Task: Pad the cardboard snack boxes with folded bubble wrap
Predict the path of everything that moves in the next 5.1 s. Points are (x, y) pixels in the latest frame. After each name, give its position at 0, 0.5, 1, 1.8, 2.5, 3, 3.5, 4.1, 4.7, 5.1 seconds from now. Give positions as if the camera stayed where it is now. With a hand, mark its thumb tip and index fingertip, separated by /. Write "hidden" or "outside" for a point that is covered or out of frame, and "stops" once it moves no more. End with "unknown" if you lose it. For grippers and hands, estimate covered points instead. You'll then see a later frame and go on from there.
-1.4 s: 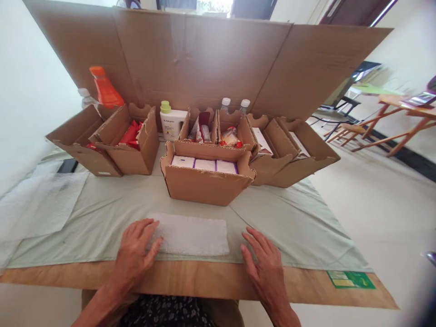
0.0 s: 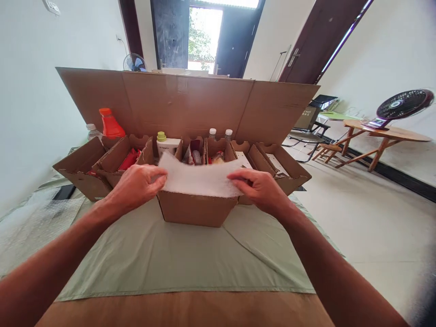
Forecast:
cardboard box of white cartons: (198, 200) (198, 200) (198, 200) (198, 197) (166, 238) (135, 214) (132, 200) (147, 185) (160, 160) (154, 155)
folded bubble wrap strip: (200, 178) (198, 186) (199, 187) (197, 189) (167, 228) (136, 208) (136, 198) (151, 181) (163, 153) (161, 151)
left hand: (164, 176)/(166, 177) (169, 184)/(167, 186) unknown
right hand: (237, 180)/(227, 180) (228, 187)/(227, 193) (227, 186)/(225, 194) (218, 212)/(229, 191) (202, 248)/(212, 213) (168, 198)/(175, 175) (165, 188)/(171, 173) (172, 197)/(172, 190) (176, 198)/(174, 195) (153, 193)/(147, 188)

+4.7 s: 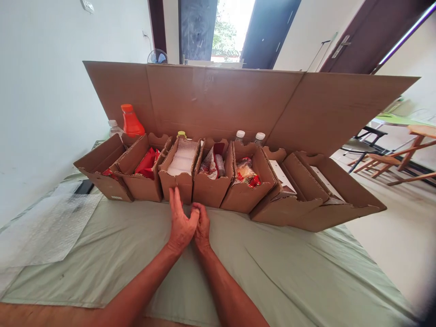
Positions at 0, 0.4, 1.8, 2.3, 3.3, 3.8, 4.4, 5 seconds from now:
cardboard box of white cartons: (180, 170) (180, 161) stops
cardboard box of red snack bags: (144, 168) (144, 168) (188, 237) (184, 214) stops
bubble wrap sheet: (58, 229) (58, 229) (58, 229) (58, 229) (140, 301) (188, 325) (204, 326) (204, 325)
left hand: (194, 208)/(177, 187) (133, 264)/(126, 243) (153, 260)/(152, 242) (98, 252)/(100, 239) (182, 314)/(192, 314) (138, 309)/(147, 297) outside outside
right hand: (193, 209)/(190, 205) (169, 204)/(163, 198) (215, 268)/(217, 248) (218, 248)/(219, 234) (205, 287)/(199, 269) (226, 308)/(218, 302) (246, 296)/(233, 275) outside

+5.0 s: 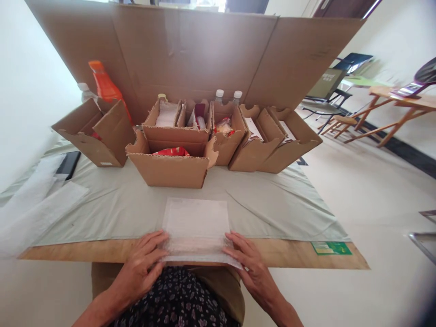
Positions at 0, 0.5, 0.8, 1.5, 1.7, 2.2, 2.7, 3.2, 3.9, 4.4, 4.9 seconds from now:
bubble wrap sheet: (196, 232) (194, 233) (194, 231) (193, 229) (185, 218) (186, 217) (187, 215) (189, 214) (186, 224) (195, 226) (201, 225)
left hand: (158, 258)/(167, 258) (165, 241)/(165, 245) (162, 235)/(163, 236) (161, 231)/(158, 238) (157, 223)/(154, 223) (175, 225)/(183, 218) (176, 225)/(186, 217) (162, 219)/(158, 210) (161, 229)/(150, 208) (182, 253)/(186, 240) (184, 246)/(192, 226)
right hand: (236, 259)/(221, 251) (229, 244)/(227, 236) (225, 233)/(225, 223) (222, 221)/(223, 223) (215, 208)/(215, 208) (194, 224)/(186, 215) (209, 221)/(200, 213) (221, 207)/(224, 199) (212, 214)/(208, 205) (202, 257)/(190, 238) (211, 251)/(204, 243)

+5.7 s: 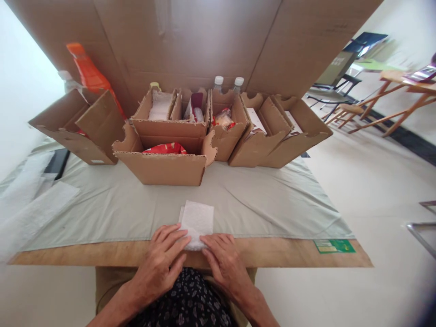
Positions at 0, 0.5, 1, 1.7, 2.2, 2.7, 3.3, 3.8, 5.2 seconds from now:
cardboard box of red snack bags: (166, 155) (166, 155) (166, 155) (166, 155) (166, 155) (166, 155) (166, 155) (145, 152) (101, 156)
bubble wrap sheet: (196, 225) (194, 217) (184, 235) (198, 132) (197, 155) (196, 153) (194, 151) (200, 144) (119, 136)
left hand: (180, 249)/(191, 238) (179, 225)/(178, 213) (183, 237)/(184, 226) (164, 236)/(172, 228) (163, 236)/(172, 232) (165, 235)/(171, 232) (147, 184)/(131, 165) (119, 198)/(97, 173) (136, 207)/(117, 191)
right hand: (207, 246)/(197, 239) (205, 230)/(197, 221) (198, 241)/(198, 225) (203, 133)/(208, 132) (187, 145)/(191, 143) (191, 155)/(190, 156) (206, 173)/(211, 157) (194, 187)/(200, 165) (159, 181)/(151, 165)

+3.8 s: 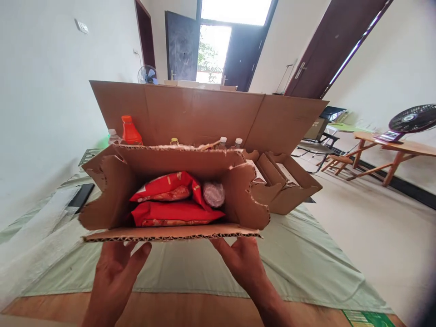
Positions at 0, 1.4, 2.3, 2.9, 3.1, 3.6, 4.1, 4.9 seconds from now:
cardboard box of red snack bags: (174, 198) (128, 195) (146, 163) stops
cardboard box of mixed snack packets: (89, 161) (89, 161) (112, 164) (78, 214) (121, 225) (128, 228) (188, 201) (182, 203)
bubble wrap sheet: (214, 193) (143, 178) (154, 154) hidden hidden hidden hidden hidden
bubble wrap sheet: (31, 254) (31, 254) (31, 254) (31, 254) (31, 254) (31, 254) (31, 254) (73, 249)
left hand: (147, 238)/(131, 212) (145, 248)/(130, 229) (109, 176)/(109, 167) (152, 205)/(157, 207) (74, 196)/(64, 184) (74, 227)/(92, 217) (137, 219)/(134, 208) (61, 253)/(56, 258)
right hand: (209, 232)/(213, 210) (167, 220)/(163, 204) (168, 216)/(161, 209) (174, 210)/(171, 201) (173, 211)/(170, 202) (171, 209)/(159, 205) (217, 205)/(212, 203) (218, 217)/(214, 213)

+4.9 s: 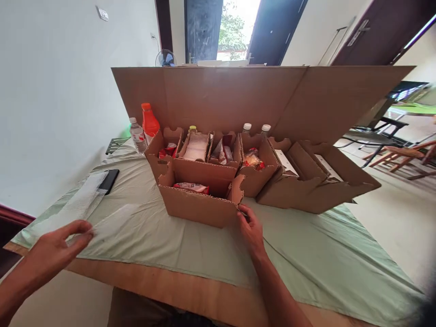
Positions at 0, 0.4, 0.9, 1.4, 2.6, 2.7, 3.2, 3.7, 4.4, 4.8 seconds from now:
bubble wrap sheet: (106, 227) (190, 280) (205, 261) (204, 260) (200, 276) (205, 272) (205, 275) (202, 273) (203, 264) (199, 269)
left hand: (97, 229)/(93, 233) (185, 264)/(186, 272) (175, 248)/(178, 241) (182, 278)/(188, 260) (174, 250)/(174, 230) (182, 262)/(189, 243) (184, 297)/(190, 260) (164, 294)/(177, 277) (170, 255)/(165, 256) (167, 245)/(166, 247)
right hand: (239, 211)/(234, 207) (226, 261)/(217, 243) (243, 264)/(243, 251) (236, 272)/(228, 272) (248, 259)/(242, 249) (228, 267)/(220, 250) (256, 321)/(246, 286) (249, 316)/(235, 309) (235, 259)/(235, 250) (229, 286)/(226, 266)

